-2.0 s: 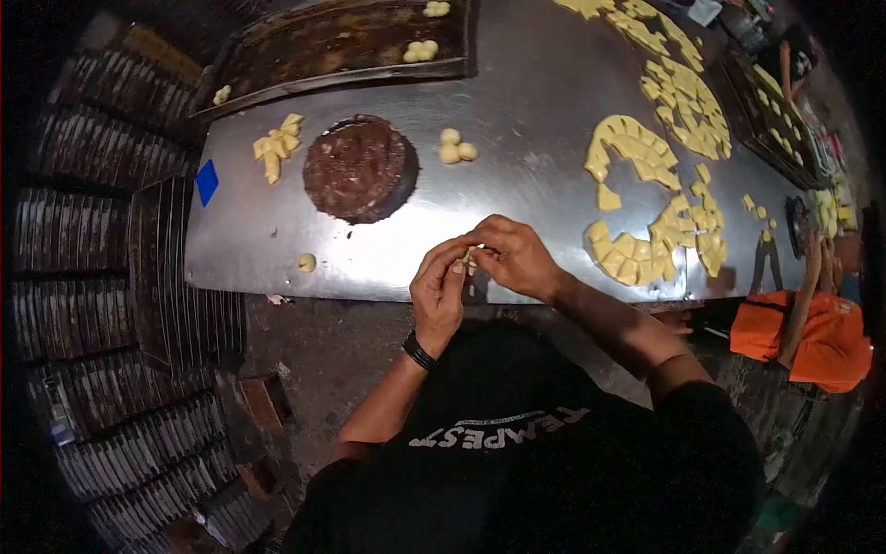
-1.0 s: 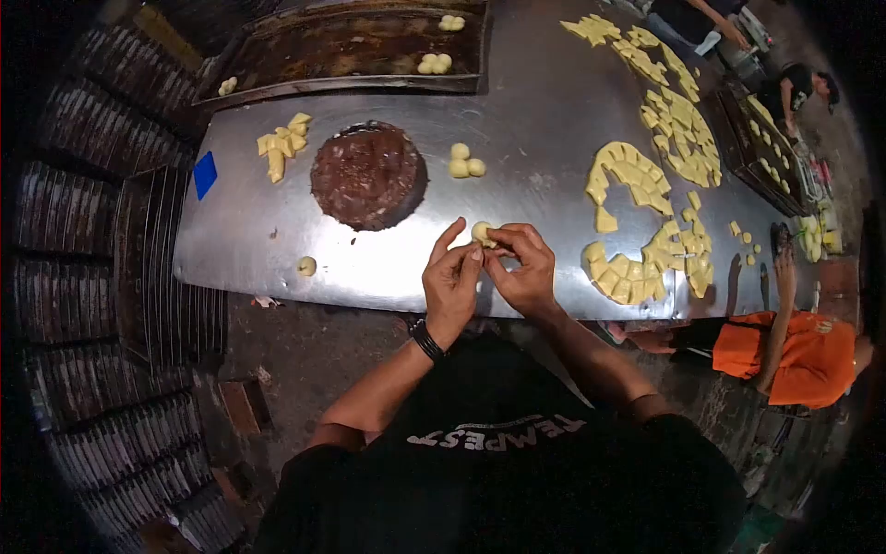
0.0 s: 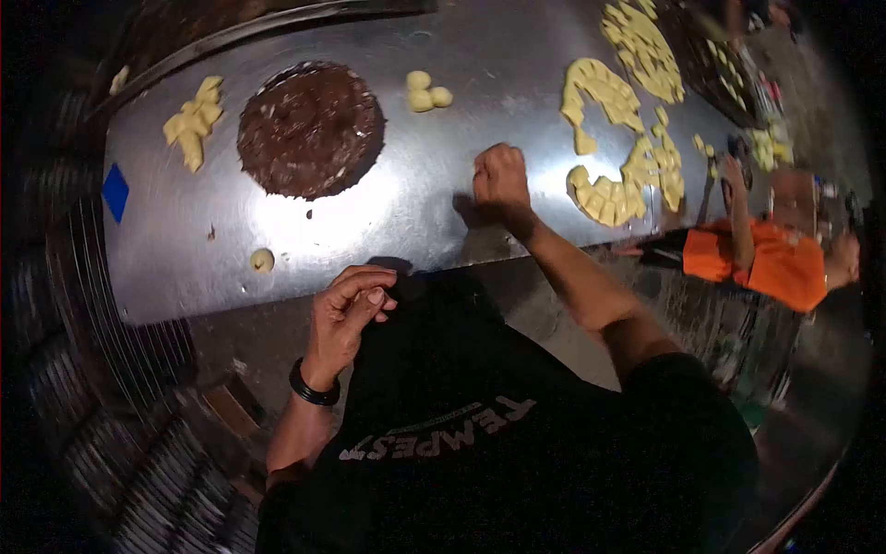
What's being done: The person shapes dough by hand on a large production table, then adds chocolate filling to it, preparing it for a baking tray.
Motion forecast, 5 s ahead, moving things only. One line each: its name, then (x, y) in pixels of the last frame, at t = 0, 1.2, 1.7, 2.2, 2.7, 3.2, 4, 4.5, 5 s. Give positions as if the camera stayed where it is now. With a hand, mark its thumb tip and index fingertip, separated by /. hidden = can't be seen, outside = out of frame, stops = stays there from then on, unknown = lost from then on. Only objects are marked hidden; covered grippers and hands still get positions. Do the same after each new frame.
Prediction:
cluster of dough balls: (425, 93) (429, 91) (421, 93) (434, 93) (498, 165) (491, 162) (203, 27) (209, 20) (209, 20)
left hand: (376, 289)/(392, 280) (301, 304)/(315, 289) (341, 264)/(357, 251) (426, 251)/(435, 234) (436, 250)/(441, 237) (380, 239)/(392, 223) (134, 292)/(149, 275) (170, 168)/(181, 154) (564, 186)/(553, 174)
right hand: (485, 174)/(482, 165) (441, 81)/(443, 67) (425, 84)/(428, 68) (428, 97)/(434, 75) (489, 183)/(485, 138) (480, 180)/(488, 141) (194, 9)/outside (489, 70)/(479, 69) (643, 209)/(641, 207)

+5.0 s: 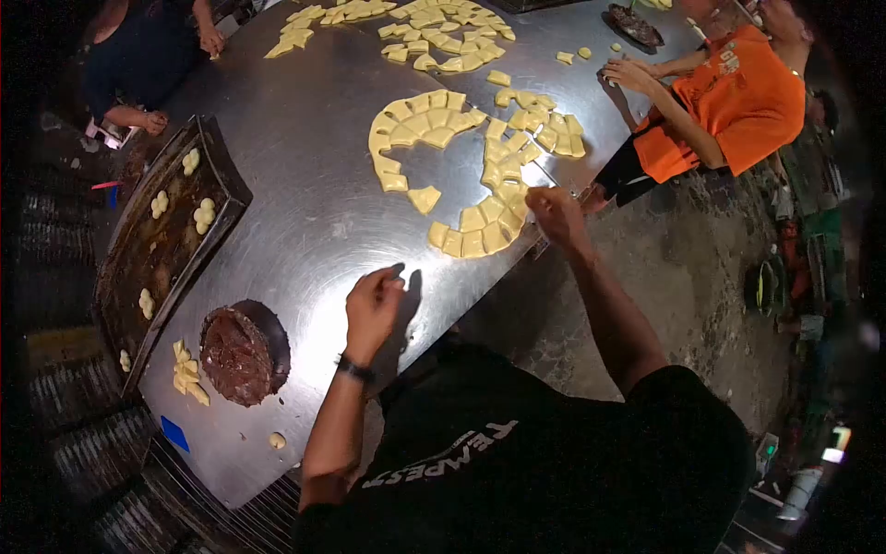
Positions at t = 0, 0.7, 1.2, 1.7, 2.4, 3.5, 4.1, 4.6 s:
strip of cut dough pieces: (490, 222) (499, 208) (499, 205) (451, 232) (251, 258) (259, 254) stops
small dough piece: hidden hidden hidden hidden (343, 204) (441, 216) (338, 316) (334, 359)
left hand: (399, 282)/(392, 271) (471, 240)/(453, 235) (482, 230)/(467, 221) (399, 245)/(393, 228) (195, 273)/(195, 272) (363, 231)/(355, 221) (299, 299)/(304, 296) (293, 341)/(285, 342)
right hand: (529, 201)/(531, 196) (500, 144)/(504, 127) (515, 187)/(510, 156) (464, 223)/(432, 208) (345, 197)/(347, 179) (447, 216)/(442, 202) (344, 328)/(330, 293) (334, 355)/(315, 332)

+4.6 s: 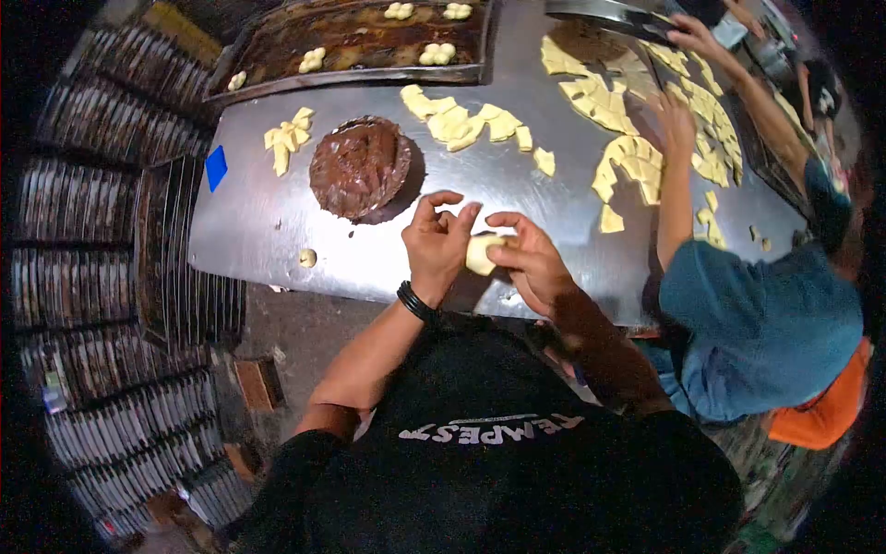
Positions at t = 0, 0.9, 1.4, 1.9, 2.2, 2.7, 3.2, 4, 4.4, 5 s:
small dough piece: (483, 253) (395, 189) (461, 217) (454, 261) (427, 252) (508, 255) (520, 259) (535, 264) (521, 208) (523, 207)
small dough piece: (281, 161) (281, 161) (281, 161) (281, 161) (281, 161) (281, 161) (281, 161) (278, 179) (353, 261) (439, 294)
left hand: (474, 209)/(461, 202) (296, 268)/(302, 269) (362, 261)/(387, 248) (424, 255)/(435, 250) (385, 245)/(400, 240) (514, 277)/(513, 261) (349, 257)/(355, 252) (278, 178)/(270, 179) (344, 259)/(347, 248) (423, 251)/(408, 234)
right hand: (489, 251)/(485, 220) (383, 194)/(369, 185) (466, 217)/(447, 199) (464, 264)/(450, 243) (440, 253)/(431, 241) (521, 265)/(519, 251) (510, 286)/(508, 276) (525, 260)/(527, 249) (519, 220)/(524, 192) (432, 294)/(417, 259)

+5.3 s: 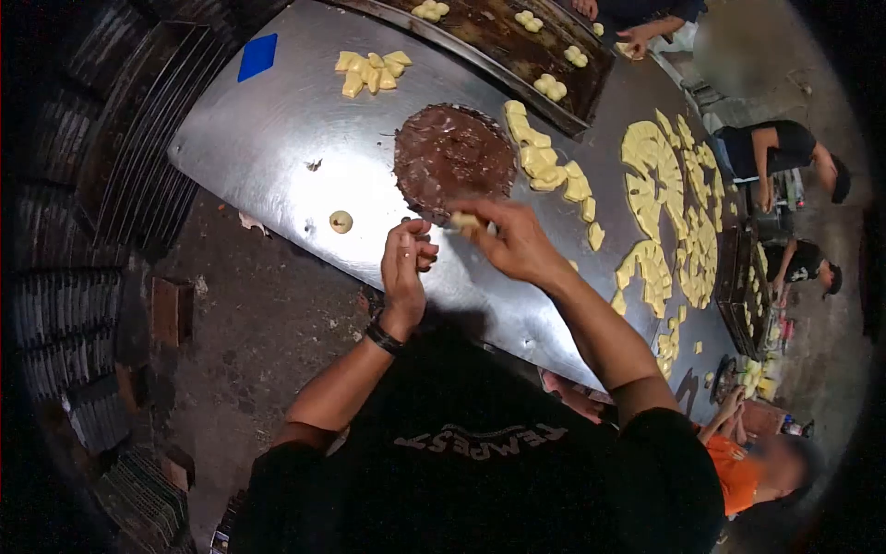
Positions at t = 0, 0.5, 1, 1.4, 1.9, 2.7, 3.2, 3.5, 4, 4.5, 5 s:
small dough piece: (467, 220) (478, 244) (548, 336) (516, 302) (530, 296) (577, 339) (588, 312) (594, 297) (604, 272) (582, 274) (582, 274)
small dough piece: (352, 86) (352, 86) (352, 86) (352, 86) (352, 86) (352, 86) (352, 86) (352, 86) (336, 91) (381, 177) (374, 332)
left hand: (402, 234)/(421, 224) (376, 256)/(395, 246) (541, 328)/(542, 325) (510, 311)/(515, 300) (526, 307)/(531, 292) (506, 334)/(508, 325) (423, 305)/(429, 300) (357, 120)/(361, 117) (340, 79)/(332, 86) (338, 130)/(371, 142) (362, 273)/(371, 257)
right hand: (471, 230)/(457, 202) (490, 242)/(472, 222) (556, 344)/(550, 322) (526, 306)/(521, 289) (539, 301)/(536, 289) (573, 339)/(575, 337) (572, 303)/(573, 299) (589, 316)/(592, 314) (604, 262)/(605, 264) (520, 248)/(525, 209) (370, 331)/(360, 287)

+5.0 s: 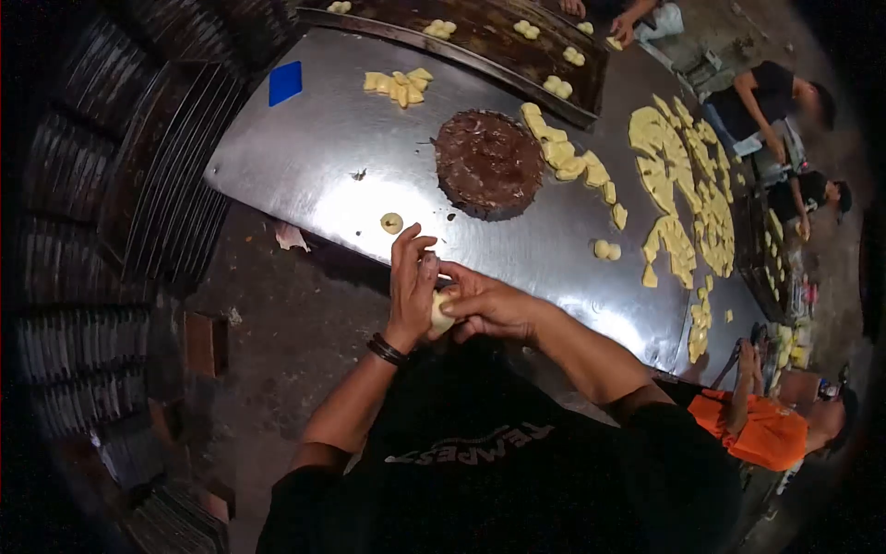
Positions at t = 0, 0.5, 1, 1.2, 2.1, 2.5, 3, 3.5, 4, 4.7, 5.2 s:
small dough piece: (442, 312) (482, 182) (525, 280) (574, 306) (623, 305) (625, 307) (627, 309) (629, 311) (602, 235) stops
small dough piece: (619, 216) (619, 216) (619, 216) (619, 216) (619, 216) (619, 216) (619, 216) (619, 216) (617, 215) (599, 305) (469, 184)
left hand: (428, 255)/(433, 243) (331, 312)/(339, 308) (495, 264)/(514, 264) (570, 308)/(573, 299) (603, 331)/(606, 318) (547, 278)/(550, 255) (553, 280)/(553, 254) (550, 277)/(551, 257) (539, 275)/(542, 263) (610, 261)/(605, 255) (409, 245)/(420, 238)
right hand: (443, 305)/(424, 272) (482, 184)/(478, 180) (547, 287)/(523, 254) (589, 318)/(575, 291) (629, 326)/(629, 317) (606, 310)/(609, 306) (623, 323)/(624, 317) (627, 304)/(629, 305) (624, 213)/(621, 201) (612, 303)/(596, 268) (477, 190)/(461, 175)

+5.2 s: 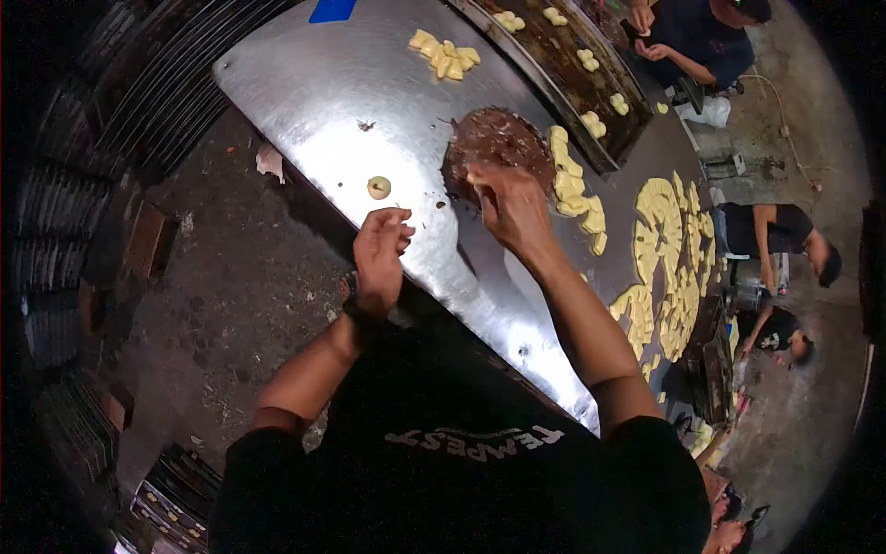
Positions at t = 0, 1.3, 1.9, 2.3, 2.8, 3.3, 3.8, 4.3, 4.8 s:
small dough piece: (476, 180) (548, 338) (554, 352) hidden hidden hidden hidden hidden hidden
cluster of dough balls: hidden hidden hidden hidden hidden (578, 287) (585, 253) outside (513, 8)
left hand: (392, 217)/(405, 215) (562, 338)/(560, 331) (514, 326)/(517, 323) (545, 282)/(542, 280) (573, 273)/(569, 265) (601, 255)/(585, 277) (617, 194)/(608, 194) (292, 36)/(306, 44) (321, 8)/(341, 15)
right hand: (484, 190)/(475, 168) (560, 339)/(562, 328) (563, 358)/(564, 352) (572, 347)/(575, 344) (562, 366)/(568, 357) (578, 301)/(585, 284) (586, 240)/(591, 231) outside outside

